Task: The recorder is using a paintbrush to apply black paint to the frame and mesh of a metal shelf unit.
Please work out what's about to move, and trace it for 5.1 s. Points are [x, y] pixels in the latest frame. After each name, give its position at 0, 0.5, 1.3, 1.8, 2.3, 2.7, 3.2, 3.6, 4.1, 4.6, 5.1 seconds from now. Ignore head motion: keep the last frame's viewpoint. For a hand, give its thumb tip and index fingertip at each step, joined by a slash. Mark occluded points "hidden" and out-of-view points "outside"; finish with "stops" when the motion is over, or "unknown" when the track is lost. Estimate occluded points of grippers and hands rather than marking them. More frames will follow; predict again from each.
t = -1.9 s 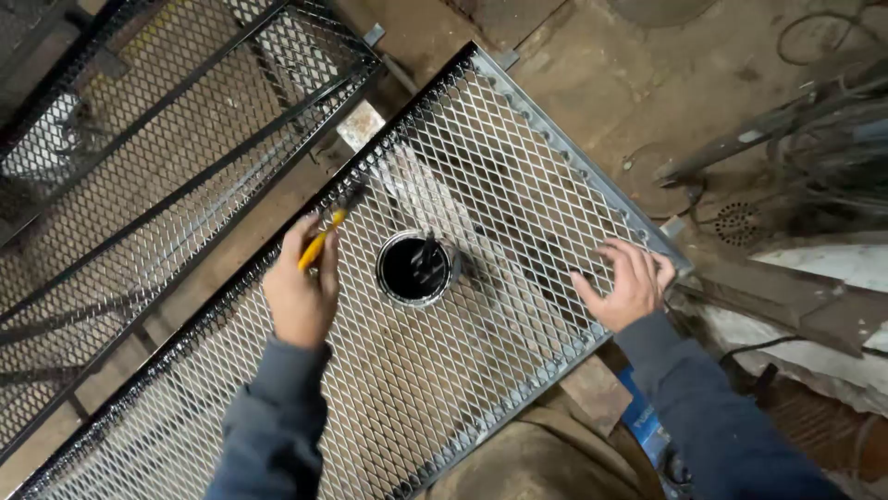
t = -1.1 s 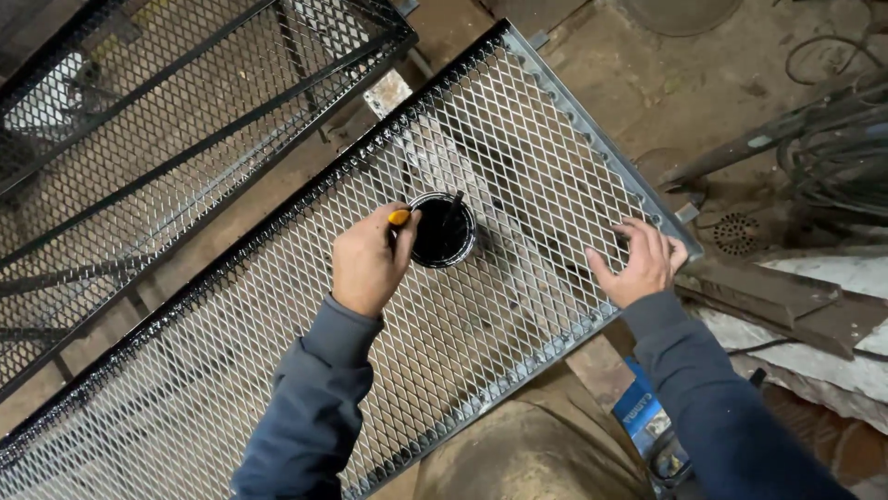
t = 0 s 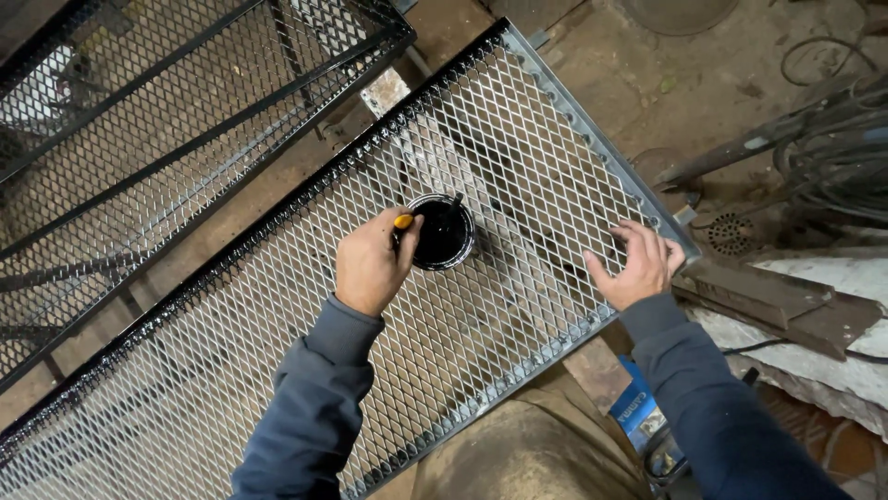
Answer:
yellow-handled paintbrush: [405, 224] [329, 235] [477, 47] [498, 33] [475, 24] [501, 62] [490, 37] [495, 30] [518, 59] [530, 101] [513, 76]
left hand: [420, 222]/[409, 219] [290, 233]/[309, 235] [468, 27]/[474, 45] [512, 34]/[509, 29] [492, 24]/[491, 31] [511, 68]/[512, 49] [506, 36]/[501, 34] [515, 24]/[509, 23] [537, 57]/[529, 59] [534, 103]/[534, 93] [516, 71]/[517, 66]
right hand: [588, 255]/[616, 231] [580, 258]/[604, 236] [581, 271]/[606, 251] stops

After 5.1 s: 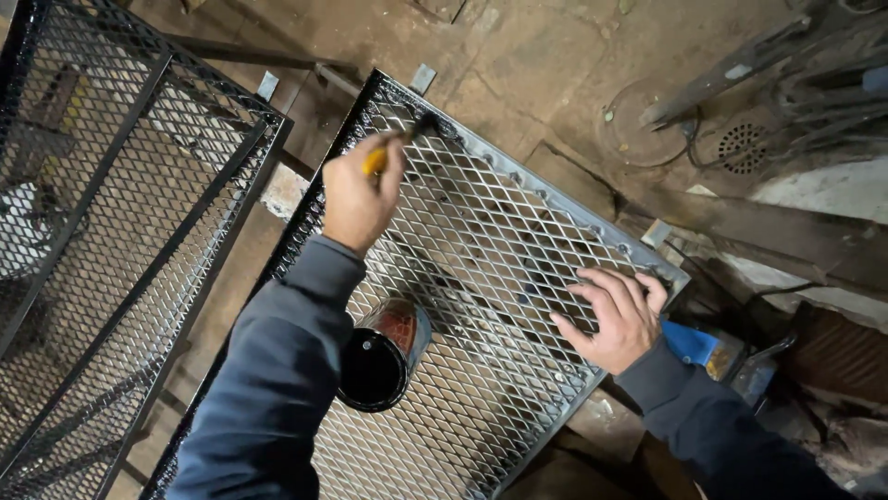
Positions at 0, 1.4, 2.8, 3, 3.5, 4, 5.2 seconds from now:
yellow-handled paintbrush: [394, 147] [367, 138] [463, 179] [423, 147] [396, 134] hidden hidden
left hand: [395, 143]/[395, 133] [358, 135]/[367, 125] [452, 188]/[461, 165] [425, 168]/[429, 147] [393, 146]/[397, 126] [379, 153]/[374, 148] unknown
right hand: [556, 317]/[574, 289] [563, 310]/[581, 285] [574, 306]/[591, 281] [578, 305]/[593, 279] [586, 302]/[603, 278] [585, 301]/[601, 278] [575, 301]/[588, 276]

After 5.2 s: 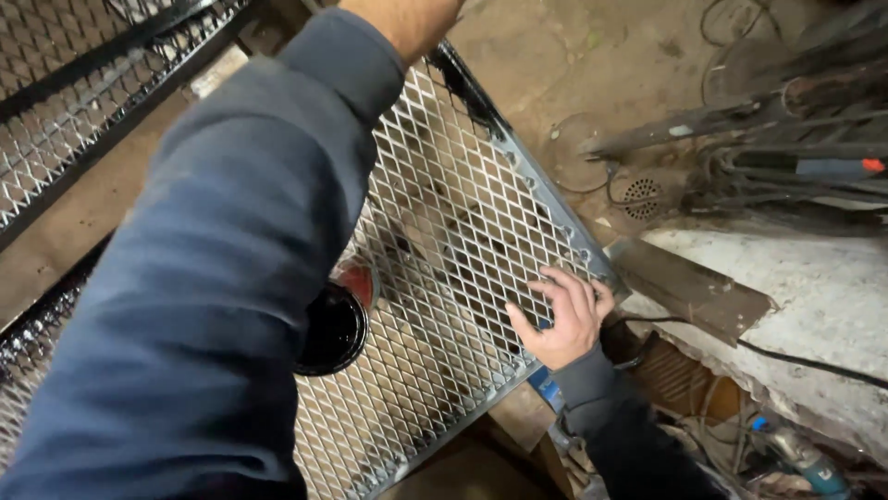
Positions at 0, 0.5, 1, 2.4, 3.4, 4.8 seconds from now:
yellow-handled paintbrush: hidden hidden hidden outside [456, 133] [371, 426]
open can of black paint: [333, 322] [333, 322] [333, 322] [256, 355] [251, 342] [251, 342]
right hand: [512, 307]/[535, 288] [510, 306]/[534, 285] [517, 306]/[542, 285] [297, 350]/[327, 283] [523, 430]/[554, 397] [511, 421]/[533, 395]

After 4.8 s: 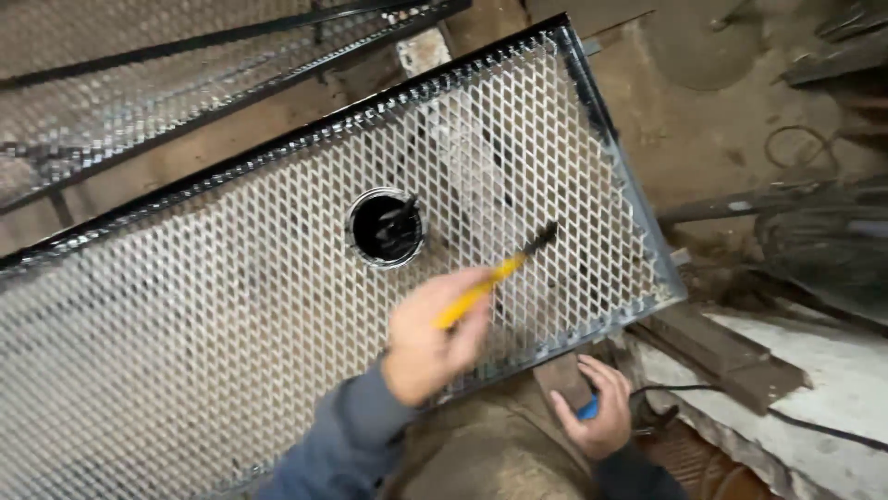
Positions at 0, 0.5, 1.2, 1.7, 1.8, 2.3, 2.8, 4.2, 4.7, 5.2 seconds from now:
yellow-handled paintbrush: [497, 275] [354, 231] [358, 220] [329, 223] [300, 236] [397, 237] [599, 166] [586, 160] [592, 144] [572, 148]
left hand: [485, 297]/[483, 271] [356, 234]/[347, 221] [371, 221]/[360, 211] [322, 227]/[305, 217] [281, 230]/[277, 234] [379, 254]/[379, 230] [604, 171]/[596, 161] [601, 164]/[599, 151] [596, 149]/[591, 144] [577, 150]/[573, 139]
right hand: [556, 395]/[583, 367] [540, 404]/[566, 380] [542, 402]/[566, 377] [539, 397]/[563, 373] [538, 395]/[562, 372] [545, 397]/[568, 374] [586, 413]/[613, 395] stops

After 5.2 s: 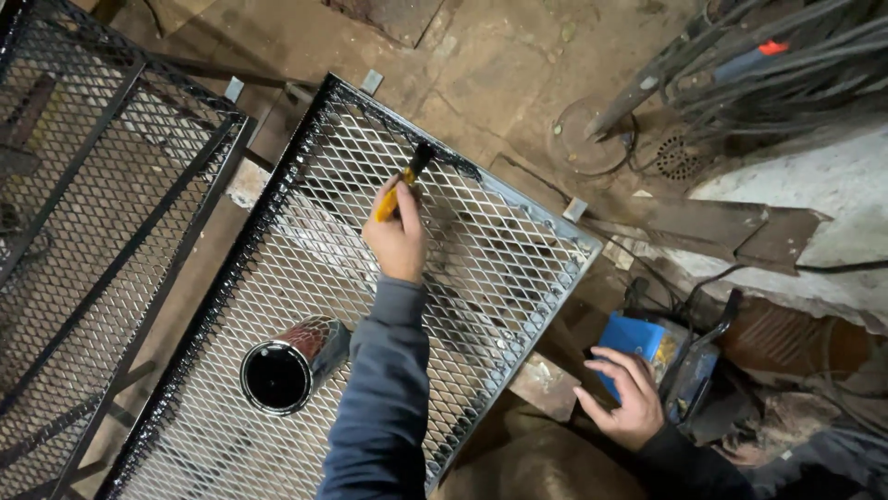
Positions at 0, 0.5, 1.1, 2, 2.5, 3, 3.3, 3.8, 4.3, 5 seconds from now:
yellow-handled paintbrush: [402, 183] [395, 167] [380, 135] [401, 101] [388, 135] [452, 158] [477, 133] [490, 155] [441, 205] [449, 196]
left hand: [404, 185]/[400, 172] [398, 169]/[392, 158] [400, 122]/[383, 131] [427, 101]/[398, 111] [418, 125]/[400, 139] [469, 153]/[454, 159] [494, 139]/[471, 142] [505, 165]/[488, 163] [442, 198]/[442, 193] [457, 202]/[447, 188]

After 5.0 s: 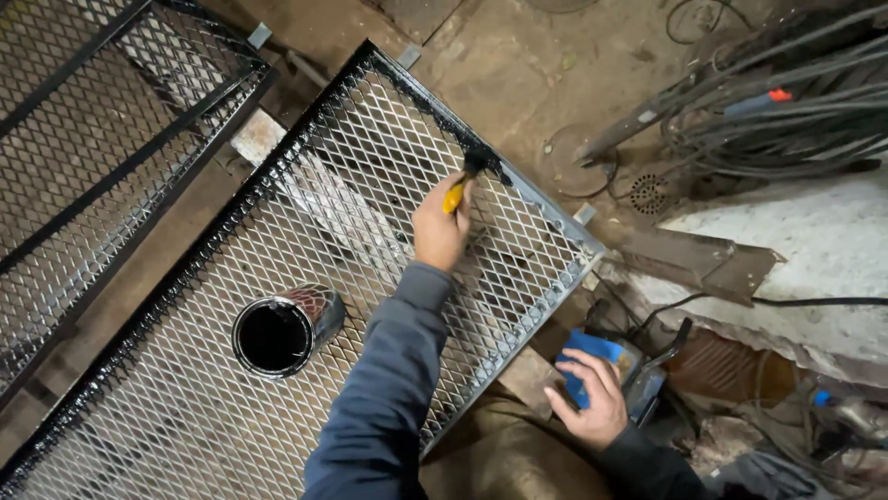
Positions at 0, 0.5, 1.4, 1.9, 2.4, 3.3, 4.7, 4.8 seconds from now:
yellow-handled paintbrush: [462, 183] [480, 186] [457, 197] [496, 206] [492, 207] [219, 386] [251, 336] [252, 334]
left hand: [469, 190]/[461, 175] [485, 192]/[485, 175] [469, 197]/[461, 175] [497, 208]/[495, 186] [492, 202]/[486, 181] [222, 385]/[209, 376] [265, 327]/[256, 326] [264, 327]/[255, 326]
right hand: [551, 393]/[563, 368] [551, 393]/[564, 368] [552, 394]/[564, 368] [550, 392]/[560, 369] [550, 395]/[560, 374] [514, 395]/[517, 372] stops

